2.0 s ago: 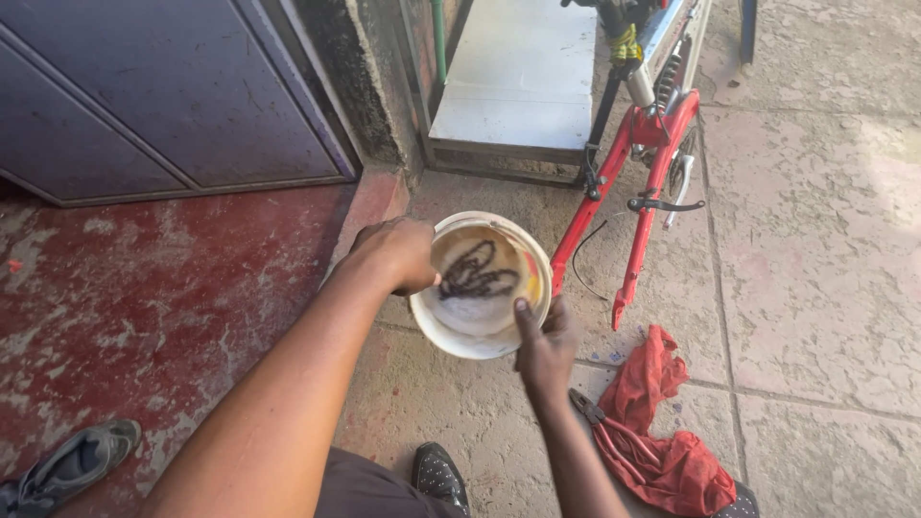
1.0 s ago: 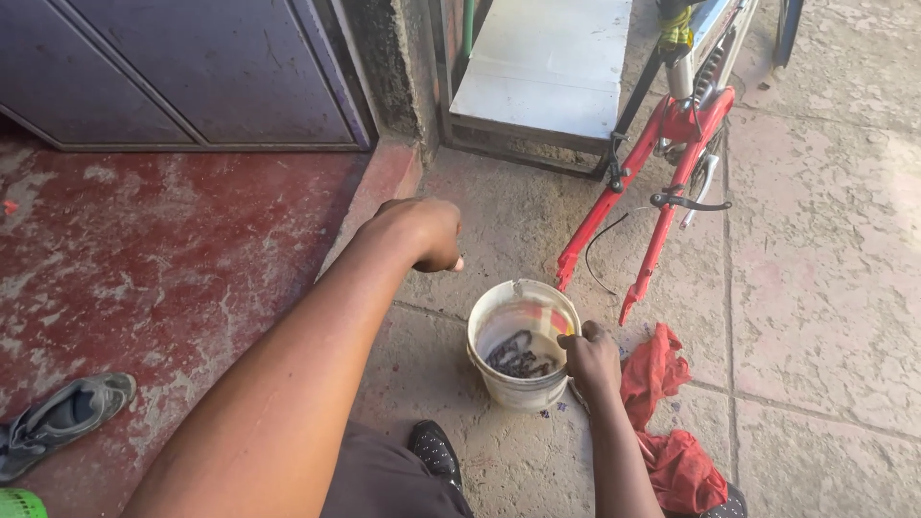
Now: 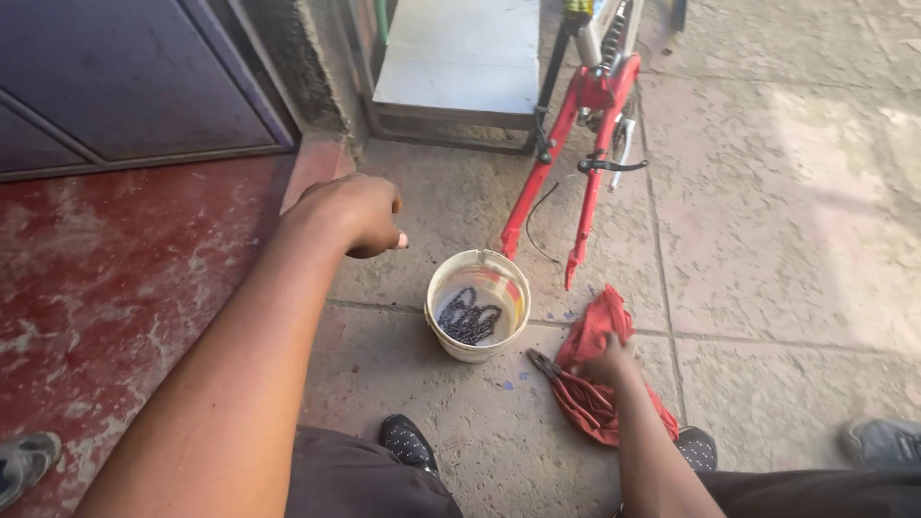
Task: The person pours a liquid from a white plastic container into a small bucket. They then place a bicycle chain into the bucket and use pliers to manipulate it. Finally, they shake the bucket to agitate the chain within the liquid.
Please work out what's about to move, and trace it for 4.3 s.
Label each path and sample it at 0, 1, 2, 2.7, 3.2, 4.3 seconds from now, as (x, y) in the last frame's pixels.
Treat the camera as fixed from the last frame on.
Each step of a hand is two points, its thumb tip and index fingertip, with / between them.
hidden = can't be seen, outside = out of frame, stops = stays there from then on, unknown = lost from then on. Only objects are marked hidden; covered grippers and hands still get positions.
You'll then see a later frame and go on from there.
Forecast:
small white plastic bucket: (478, 304) (478, 304) (478, 304) (478, 304) (478, 304) (513, 279)
red cloth rag: (603, 371) (735, 339) (654, 330) (645, 347) (592, 435) (558, 464)
left hand: (403, 236)/(393, 217) (631, 253)/(608, 270) (593, 293)/(661, 314) (588, 284)/(622, 288) (577, 386)/(578, 347) (372, 206)/(367, 198)
right hand: (569, 376)/(601, 337) (723, 313)/(708, 317) (678, 285)/(656, 293) (566, 301)/(565, 283) (574, 338)/(583, 332) (555, 246)/(546, 234)

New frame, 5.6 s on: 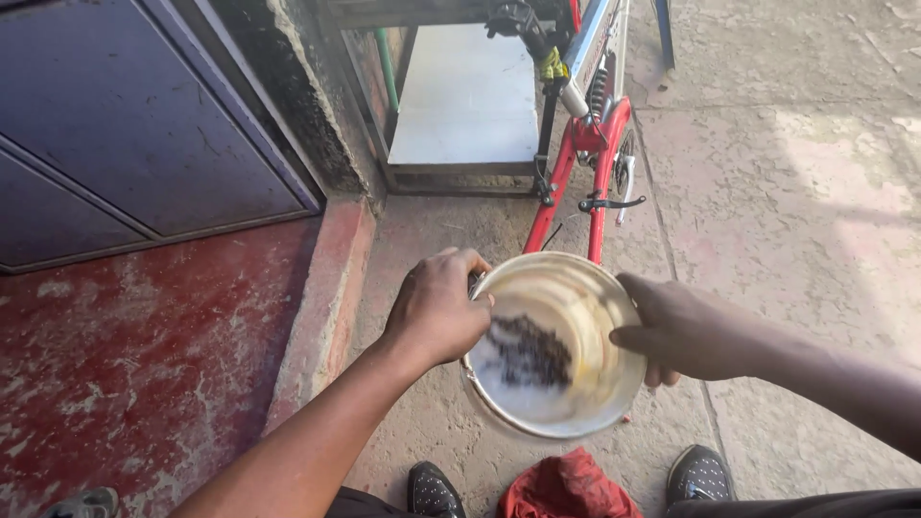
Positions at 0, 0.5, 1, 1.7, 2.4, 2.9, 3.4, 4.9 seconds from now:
small white plastic bucket: (553, 345) (567, 374) (573, 372) (558, 347) (575, 359) (569, 349) (559, 352) (570, 378)
left hand: (486, 311)/(488, 287) (487, 332)/(503, 309) (493, 333)/(534, 288) (486, 297)/(523, 259) (495, 321)/(545, 280) (493, 315)/(538, 281) (492, 304)/(535, 270) (504, 326)/(507, 311)
right hand: (614, 334)/(610, 322) (635, 326)/(618, 306) (636, 321)/(613, 300) (614, 335)/(601, 300) (639, 347)/(624, 298) (632, 340)/(619, 292) (625, 346)/(613, 305) (603, 324)/(588, 292)

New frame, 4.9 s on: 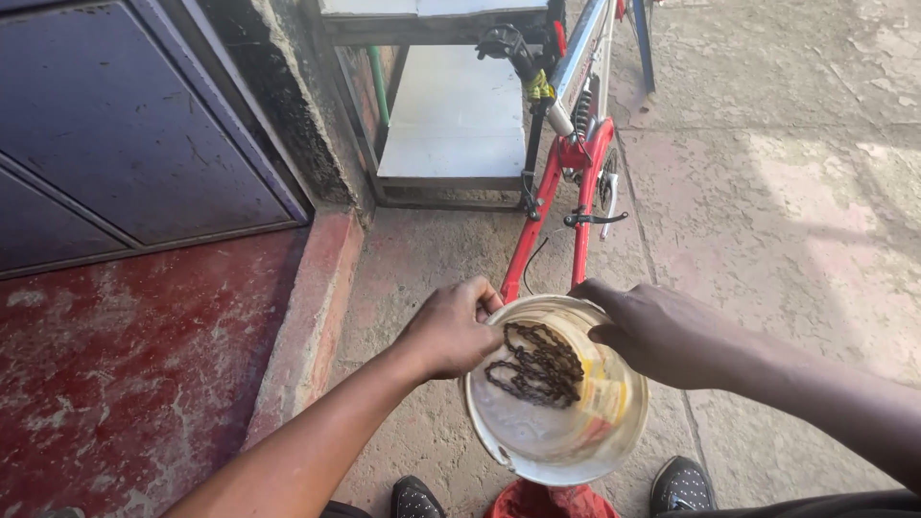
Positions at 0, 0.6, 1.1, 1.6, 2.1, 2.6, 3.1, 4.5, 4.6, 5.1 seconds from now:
small white plastic bucket: (555, 390) (538, 405) (544, 312) (545, 328) (555, 336) (559, 363) (571, 389) (565, 348) (565, 337) (568, 333)
left hand: (491, 340)/(495, 324) (523, 335)/(517, 310) (483, 346)/(458, 307) (472, 302)/(494, 269) (475, 308)/(493, 278) (488, 340)/(497, 310) (495, 372)/(521, 329) (484, 333)/(518, 289) (488, 324)/(520, 282) (490, 325)/(525, 276)
right hand: (588, 338)/(574, 306) (575, 343)/(565, 336) (591, 305)/(591, 290) (596, 315)/(586, 289) (607, 313)/(600, 290) (620, 342)/(602, 315) (626, 354)/(612, 336) (618, 316)/(601, 277) (619, 310)/(599, 265) (620, 307)/(601, 260)

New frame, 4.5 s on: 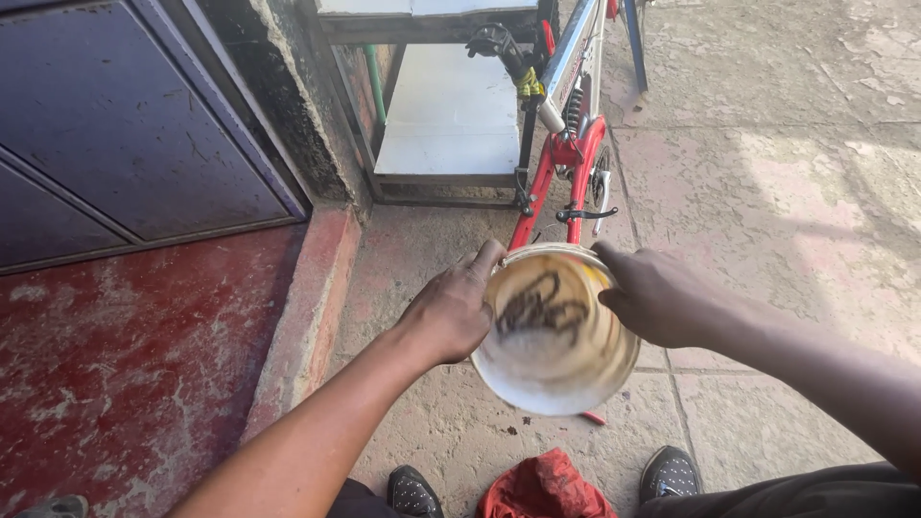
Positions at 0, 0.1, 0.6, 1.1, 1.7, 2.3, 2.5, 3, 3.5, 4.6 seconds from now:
small white plastic bucket: (554, 329) (554, 319) (557, 315) (555, 324) (549, 319) (549, 312) (552, 358) stops
left hand: (476, 312)/(509, 272) (480, 304)/(510, 265) (481, 304)/(515, 258) (480, 306)/(514, 259) (477, 301)/(510, 257) (465, 293)/(510, 238) (468, 300)/(511, 248) (469, 309)/(508, 256) (464, 320)/(506, 273) (473, 320)/(514, 279)
right hand: (606, 300)/(591, 263) (607, 294)/(588, 252) (608, 291)/(590, 246) (607, 289)/(588, 253) (601, 285)/(583, 240) (601, 285)/(580, 235) (604, 324)/(584, 286) (606, 329)/(591, 294) stops

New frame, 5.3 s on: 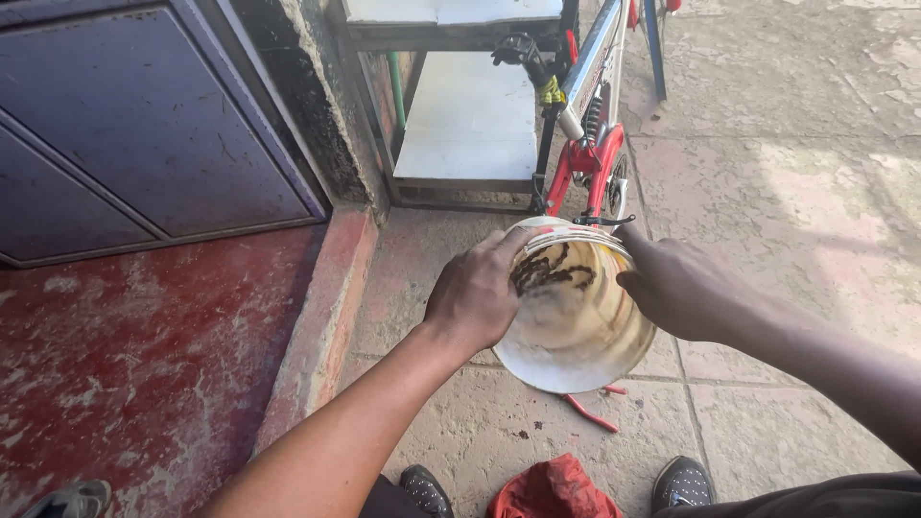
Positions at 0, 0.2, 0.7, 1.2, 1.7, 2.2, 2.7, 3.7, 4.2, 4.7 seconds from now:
small white plastic bucket: (571, 305) (572, 351) (568, 349) (567, 341) (576, 337) (575, 255) (646, 350) (585, 261) (603, 335) (575, 366)
left hand: (500, 278)/(543, 234) (500, 307)/(535, 276) (500, 305)/(534, 269) (512, 299)/(538, 268) (525, 292)/(545, 261) (494, 267)/(483, 230) (577, 307)/(537, 268) (508, 262)/(506, 232) (525, 311)/(504, 274) (548, 301)/(525, 302)
right hand: (627, 289)/(614, 247) (631, 316)/(607, 280) (620, 316)/(605, 289) (623, 316)/(606, 286) (627, 303)/(613, 270) (622, 285)/(627, 287) (660, 278)/(624, 269) (641, 253)/(645, 253) (636, 277)/(628, 274) (601, 306)/(601, 272)

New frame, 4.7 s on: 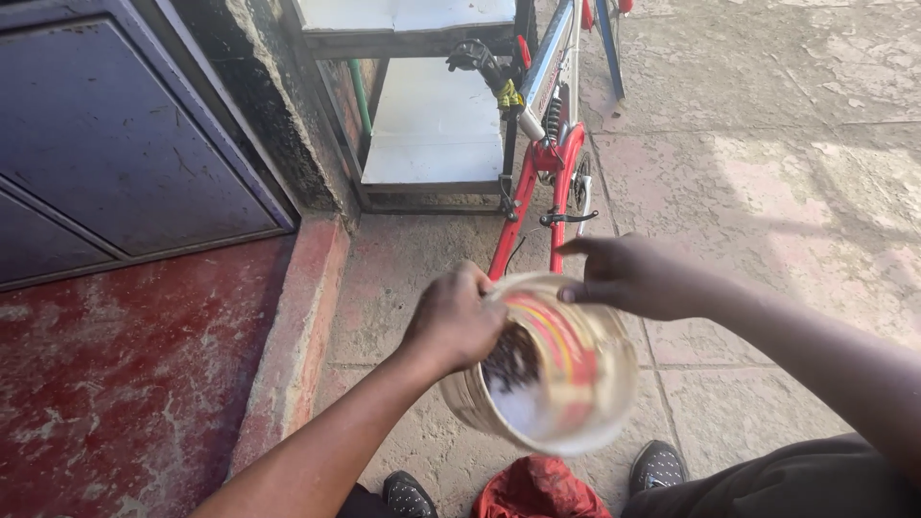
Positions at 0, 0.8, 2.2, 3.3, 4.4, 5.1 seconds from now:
small white plastic bucket: (541, 364) (535, 303) (548, 393) (543, 352) (538, 289) (561, 334)
left hand: (511, 302)/(490, 305) (470, 262)/(464, 247) (484, 362)/(479, 334) (477, 307)/(481, 309) (458, 267)/(464, 252) (487, 263)/(482, 265)
right hand: (562, 304)/(562, 271) (582, 253)/(595, 246) (587, 327)/(582, 322) (587, 307)/(564, 267) (575, 276)/(585, 238) (567, 268)/(549, 245)

